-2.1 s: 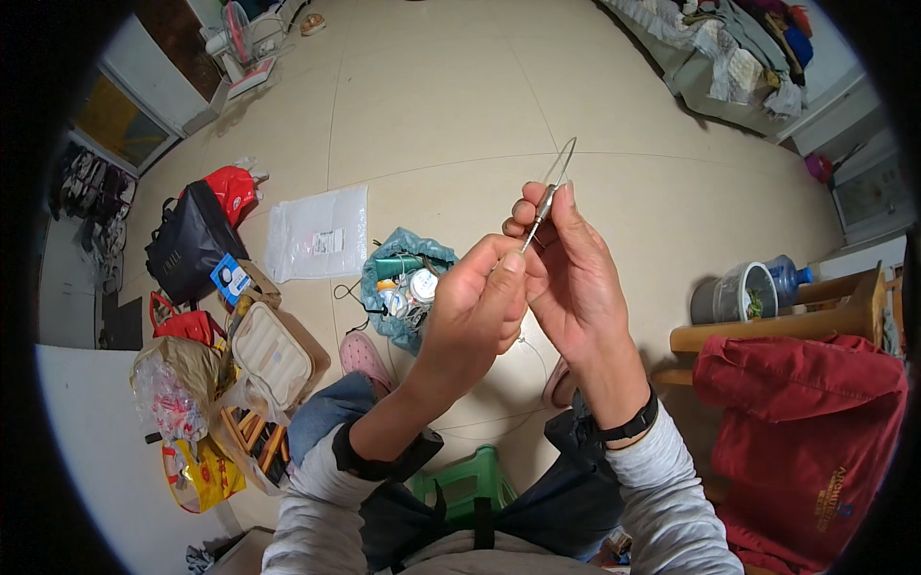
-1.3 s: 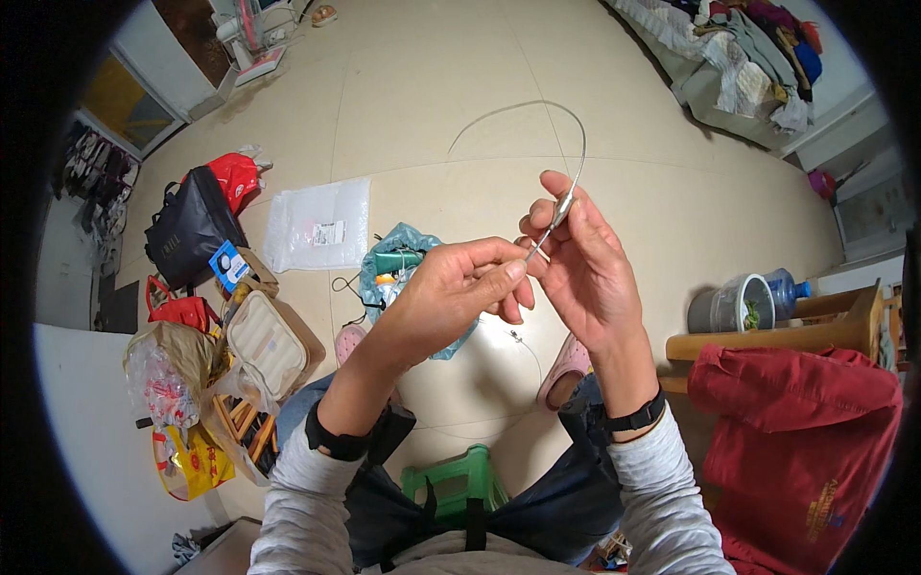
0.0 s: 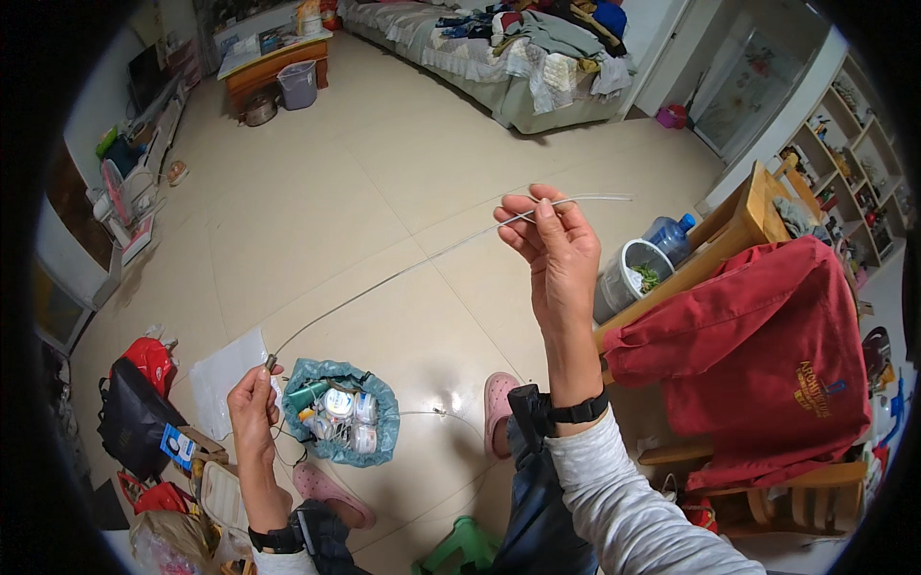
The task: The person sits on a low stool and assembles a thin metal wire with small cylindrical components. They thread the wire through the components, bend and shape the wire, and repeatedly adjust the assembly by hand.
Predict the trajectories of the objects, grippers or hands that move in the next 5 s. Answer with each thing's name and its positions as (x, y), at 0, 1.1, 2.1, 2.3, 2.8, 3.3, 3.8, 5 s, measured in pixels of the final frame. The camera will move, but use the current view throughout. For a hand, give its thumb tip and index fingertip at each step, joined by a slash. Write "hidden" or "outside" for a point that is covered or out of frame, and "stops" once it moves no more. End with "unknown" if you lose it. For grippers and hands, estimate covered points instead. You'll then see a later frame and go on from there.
short steel wire with cylindrical metal lock: (410, 267) (291, 345) (353, 339) (350, 339) (346, 344) (340, 360) (342, 365) (347, 351)
left hand: (263, 368)/(279, 371) (284, 362)/(303, 359) (340, 386)/(359, 395) (336, 379)/(355, 388) (335, 380)/(341, 378) (335, 388)/(338, 381) (337, 390)/(341, 386) (333, 383)/(327, 363)
right hand: (547, 200)/(532, 191) (490, 225)/(480, 217) (361, 313)/(352, 333) (359, 311)/(349, 330) (356, 319)/(336, 335) (347, 338)/(332, 352) (350, 340)/(333, 357) (341, 348)/(317, 349)

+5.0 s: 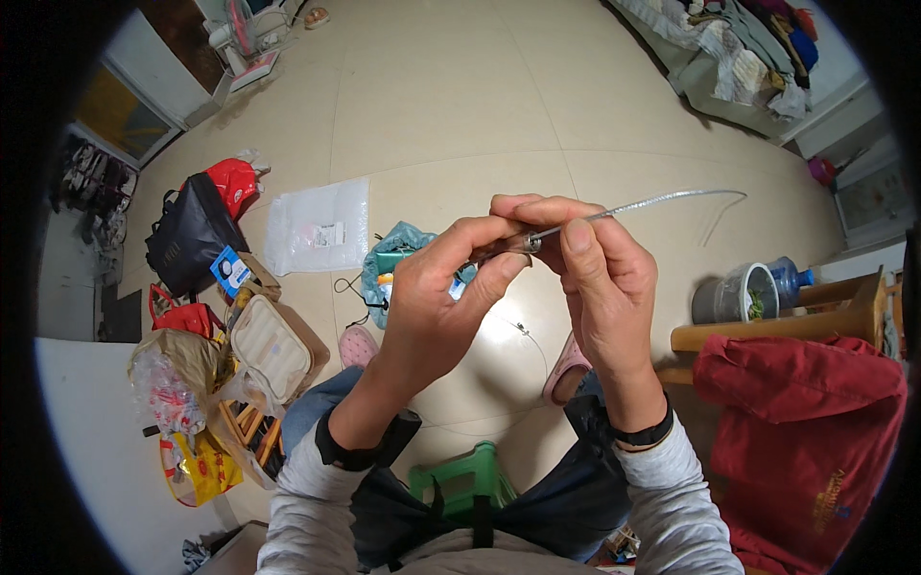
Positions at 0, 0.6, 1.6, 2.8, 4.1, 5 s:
short steel wire with cylindrical metal lock: (561, 229) (526, 221) (299, 284) (278, 136) (384, 118) (605, 218)
long steel wire with looped end: (540, 349) (540, 349) (540, 349) (510, 326) (409, 286) (543, 288)
left hand: (513, 259)/(511, 232) (473, 229)/(487, 205) (267, 180)/(273, 176) (261, 207)/(275, 197) (338, 206)/(359, 183) (490, 259)/(506, 230)
right hand: (576, 221)/(528, 209) (572, 228)/(556, 190) (541, 311)/(543, 311) (536, 334)/(541, 333) (489, 194)/(486, 176) (630, 223)/(605, 210)

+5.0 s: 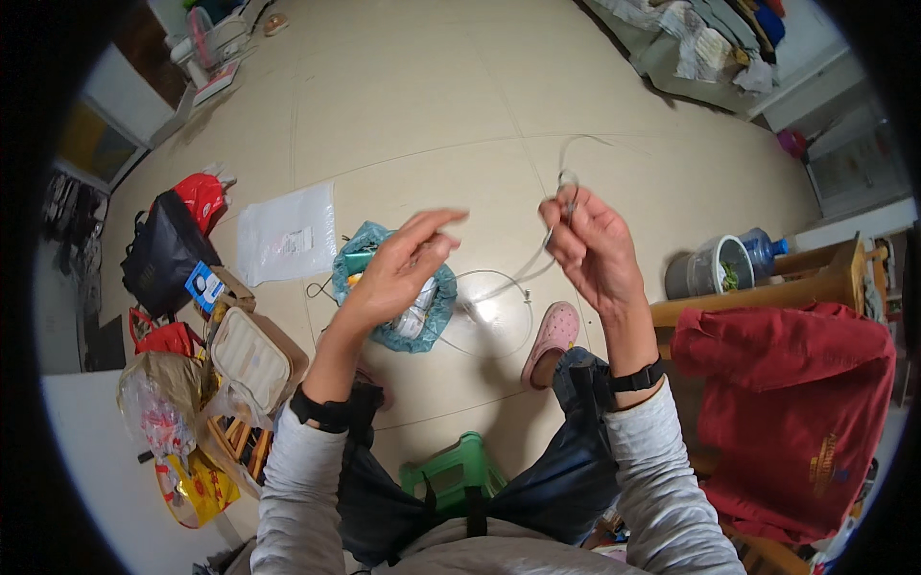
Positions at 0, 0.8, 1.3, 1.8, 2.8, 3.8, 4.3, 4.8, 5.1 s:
short steel wire with cylindrical metal lock: (561, 201) (498, 243) (531, 253) (525, 263) (458, 253) (476, 266) (499, 254) stops
long steel wire with looped end: (497, 273) (477, 353) (469, 328) (469, 333) (487, 273) (453, 367) stops
left hand: (450, 250)/(465, 221) (435, 222)/(447, 214) (483, 274)/(487, 274) (488, 276)/(497, 287) (445, 257)/(456, 249) (460, 271)/(472, 262) (483, 290)/(488, 284) (465, 273)/(475, 265) (467, 273)/(475, 264)
right hand: (586, 204)/(561, 193) (534, 255)/(512, 252) (563, 219)/(544, 210) (570, 219)/(548, 206) (589, 206)/(575, 195) (545, 216)/(556, 182) (541, 222)/(527, 225) (568, 236)/(549, 227) (557, 241)/(541, 234)

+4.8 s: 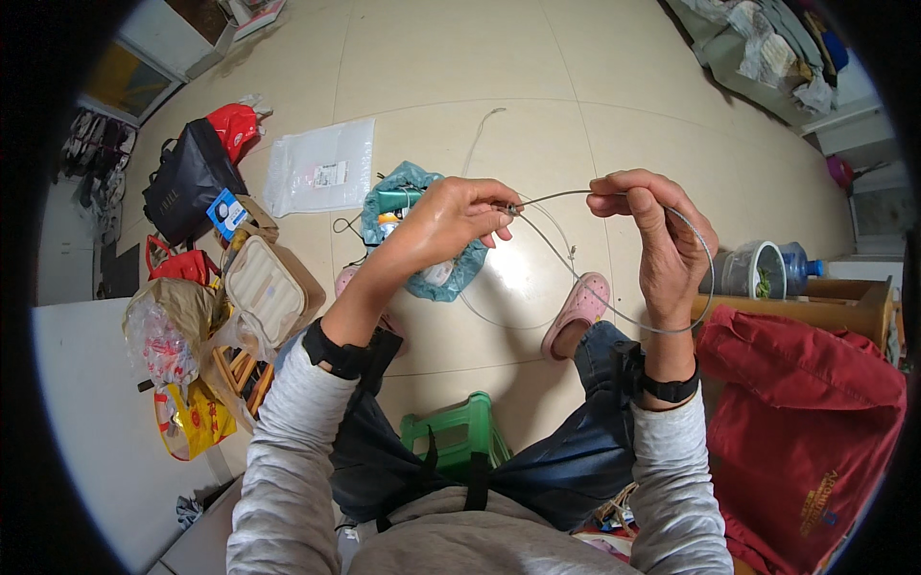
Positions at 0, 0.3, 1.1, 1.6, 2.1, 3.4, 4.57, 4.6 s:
short steel wire with cylindrical metal lock: (547, 198) (547, 197) (503, 189) (481, 181) (490, 178) (506, 179) (515, 184) (514, 185)
left hand: (508, 217)/(519, 211) (510, 217)/(519, 210) (475, 178)/(494, 158) (472, 161)/(473, 146) (480, 169)/(493, 153) (500, 179)/(513, 154) (518, 192)/(528, 162) (517, 191)/(527, 162)
right hand: (635, 188)/(613, 175) (621, 192)/(604, 181) (573, 257)/(537, 246) (534, 236)/(523, 231) (526, 238)/(518, 245) (532, 226)/(528, 233) (549, 216)/(536, 233) (547, 216)/(535, 233)

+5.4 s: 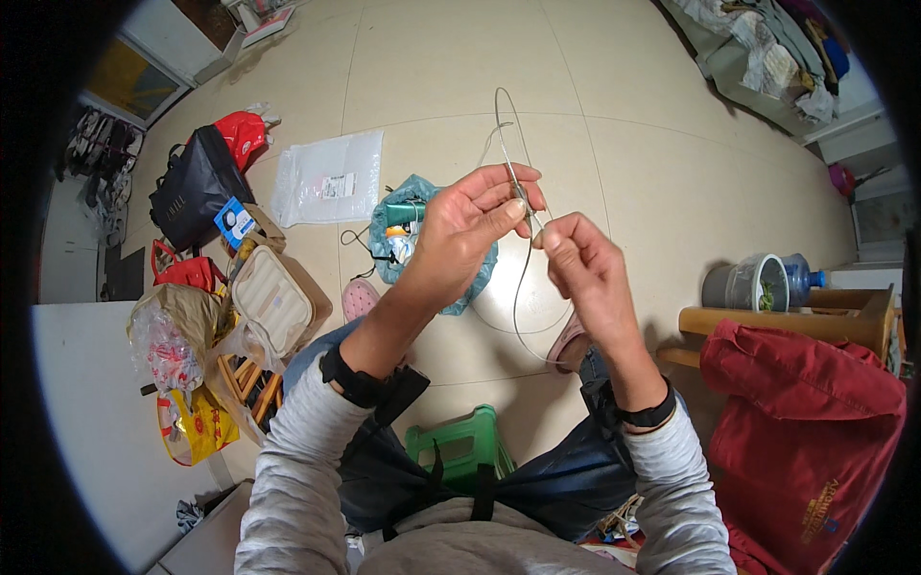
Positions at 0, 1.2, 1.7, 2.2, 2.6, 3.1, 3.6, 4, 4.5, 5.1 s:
short steel wire with cylindrical metal lock: (522, 198) (526, 196) (521, 185) (527, 181) (535, 161) (518, 131) (518, 136) (516, 144) (531, 154) (543, 161)
left hand: (525, 206)/(536, 178) (522, 200)/(540, 177) (513, 191)/(531, 170) (524, 183)/(535, 163) (530, 164)/(546, 144) (509, 132)/(527, 122) (498, 129)/(530, 127) (492, 129)/(526, 137) (500, 136)/(533, 148) (521, 142)/(549, 152)
right hand: (548, 235)/(540, 251) (550, 234)/(542, 250) (541, 224)/(529, 241) (545, 221)/(538, 231) (556, 200)/(531, 211) (531, 180)/(521, 184) (528, 178)/(505, 179) (532, 174)/(505, 188) (566, 178)/(540, 194) (575, 184)/(561, 201)

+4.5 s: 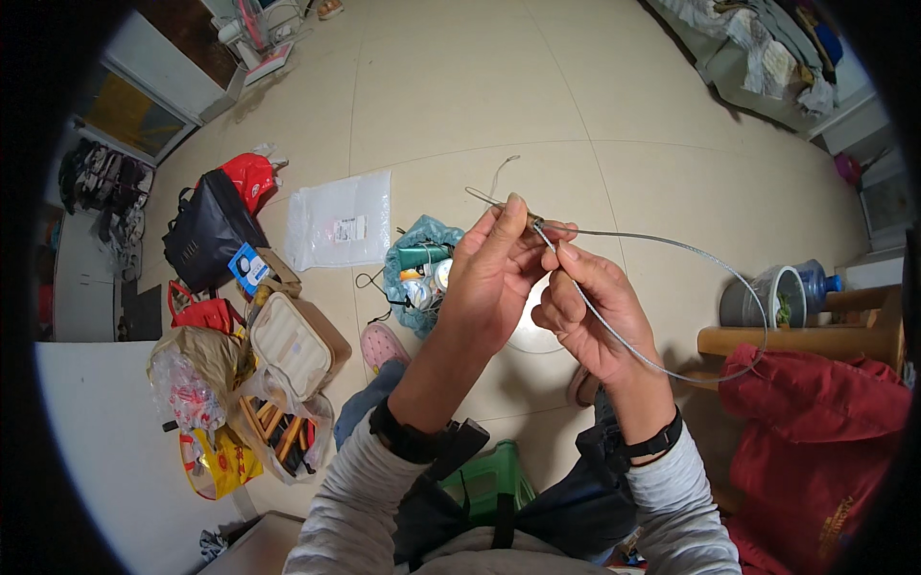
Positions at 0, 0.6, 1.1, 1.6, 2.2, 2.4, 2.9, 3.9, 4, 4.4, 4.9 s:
short steel wire with cylindrical metal lock: (534, 220) (546, 231) (546, 239) (539, 225) (545, 245) (569, 265) (553, 260) (573, 248) (569, 254) (565, 270) (567, 256)
left hand: (500, 201)/(536, 210) (521, 214)/(552, 219) (523, 213)/(560, 233) (522, 214)/(560, 225) (545, 246)/(556, 238) (552, 268)/(564, 254) (564, 275)/(557, 260) (535, 245)/(525, 220) (543, 259)/(539, 232) (558, 286)/(553, 267) (550, 276)/(552, 257)
right hand: (571, 245)/(545, 264) (580, 251)/(565, 274) (570, 256)/(555, 278) (565, 252)/(540, 266) (585, 264)/(557, 224) (600, 266)/(562, 234) (596, 261)/(571, 253) (617, 241)/(603, 249) (614, 245)/(600, 253) (613, 235)/(590, 242) (603, 228)/(579, 230)

